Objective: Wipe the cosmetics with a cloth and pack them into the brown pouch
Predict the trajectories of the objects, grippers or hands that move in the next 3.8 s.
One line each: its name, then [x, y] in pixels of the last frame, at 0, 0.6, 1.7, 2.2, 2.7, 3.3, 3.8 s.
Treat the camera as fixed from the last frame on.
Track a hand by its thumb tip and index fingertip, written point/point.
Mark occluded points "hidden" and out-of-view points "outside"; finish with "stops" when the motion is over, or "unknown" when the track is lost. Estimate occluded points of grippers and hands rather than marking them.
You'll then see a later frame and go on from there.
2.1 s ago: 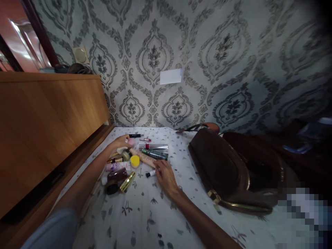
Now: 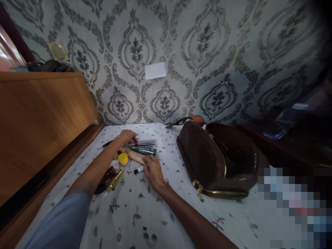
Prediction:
white cloth: hidden hidden [144, 172] [141, 171] [135, 177] [135, 175] [138, 179]
white tube with black cap: [139, 170] [142, 169] [150, 169] [148, 174] [149, 171] [146, 172] [142, 172]
left hand: [135, 139]/[135, 136] [133, 145]/[137, 142] [140, 179]/[141, 169] [139, 176]/[139, 172] [138, 173]/[138, 169] [136, 171]/[137, 171] [142, 179]/[142, 174]
right hand: [145, 162]/[140, 161] [152, 158]/[156, 147] [153, 171]/[148, 165] [145, 174]/[144, 172] [156, 163]/[158, 168] [135, 187]/[142, 187] [143, 175]/[143, 174]

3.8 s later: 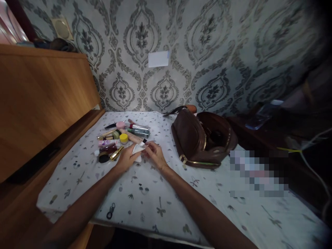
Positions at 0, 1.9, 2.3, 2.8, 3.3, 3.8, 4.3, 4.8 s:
white cloth: [137, 151] [138, 151] [108, 118] [113, 124] [124, 133] [146, 150] [141, 142] [135, 143]
black tube with silver cap: [110, 126] [110, 126] [110, 126] [115, 122] [128, 131] [157, 149] [150, 155] [148, 157]
white tube with black cap: [142, 144] [135, 138] [136, 137] [134, 139] [133, 143] stops
left hand: [141, 151]/[141, 149] [136, 150]/[138, 147] [111, 117]/[111, 117] [114, 127]/[112, 127] unknown
right hand: [142, 147]/[142, 148] [142, 144]/[140, 140] [143, 145]/[141, 140] [141, 148]/[138, 144] [139, 139]/[137, 138] [154, 151]/[153, 151] [148, 158]/[146, 152] [148, 156]/[146, 160]

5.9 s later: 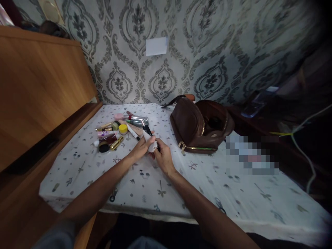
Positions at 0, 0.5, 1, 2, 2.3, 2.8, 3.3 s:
white cloth: [151, 143] [145, 139] [145, 136] [144, 137] [144, 138] [147, 142] [144, 141]
black tube with silver cap: [148, 132] [157, 129] [151, 132] [138, 146] [141, 137] [153, 142] [152, 141]
left hand: [156, 135]/[157, 135] [147, 130]/[146, 130] [144, 125]/[149, 124] unknown
right hand: [150, 145]/[147, 140] [155, 138]/[153, 139] [151, 140]/[148, 138] [142, 148]/[140, 152] [143, 145]/[142, 149] [157, 137]/[154, 140] [156, 137]/[154, 140]

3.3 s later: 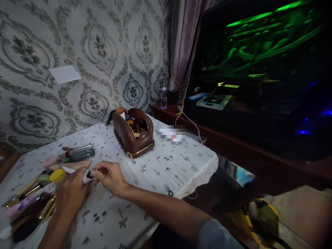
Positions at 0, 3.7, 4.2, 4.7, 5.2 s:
white cloth: [87, 177] hidden hidden hidden [71, 178]
black tube with silver cap: [91, 174] [94, 177] [95, 183] [86, 182] [82, 187]
right hand: [87, 172]/[91, 172] [87, 177]/[92, 181] [87, 172]/[90, 188] [84, 184]/[88, 186] [79, 185]/[82, 189]

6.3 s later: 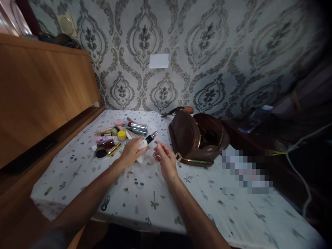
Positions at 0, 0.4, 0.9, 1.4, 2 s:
white cloth: [142, 149] [144, 158] [140, 162] [131, 141] [136, 142]
black tube with silver cap: [149, 140] [153, 150] [155, 151] [145, 142] [144, 149]
left hand: [149, 147]/[145, 146] [154, 155]/[146, 154] [151, 161]/[149, 157] [134, 131]/[133, 135] [136, 132]/[138, 135]
right hand: [157, 145]/[155, 143] [159, 143]/[158, 146] [164, 143]/[161, 145] [158, 145]/[159, 150] [145, 152]/[147, 157]

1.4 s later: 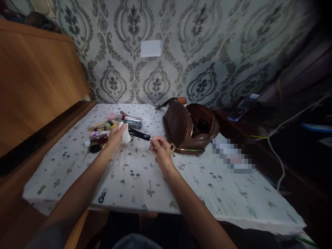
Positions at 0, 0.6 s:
black tube with silver cap: [139, 135] [138, 142]
right hand: [152, 137]/[153, 142] [139, 144]/[142, 149]

